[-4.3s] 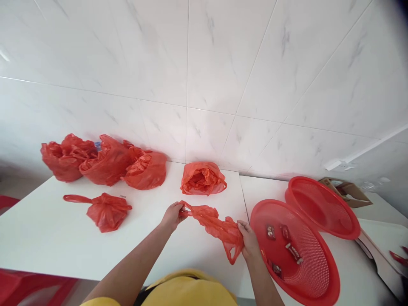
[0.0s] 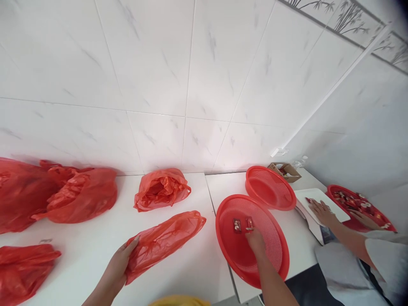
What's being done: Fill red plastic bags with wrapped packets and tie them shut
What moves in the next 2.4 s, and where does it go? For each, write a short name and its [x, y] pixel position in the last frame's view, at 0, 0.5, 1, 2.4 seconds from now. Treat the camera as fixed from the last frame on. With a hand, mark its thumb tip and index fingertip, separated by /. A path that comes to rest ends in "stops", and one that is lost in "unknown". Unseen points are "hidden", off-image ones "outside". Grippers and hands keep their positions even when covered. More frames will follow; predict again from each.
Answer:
red plastic bag: [164, 241] [163, 239] [163, 238] [153, 241]
handful of small wrapped packets: hidden [237, 224] [237, 224] [144, 240]
left hand: [144, 238]/[143, 241] [138, 239]/[138, 244] [139, 237]/[139, 242] [134, 258]/[135, 236]

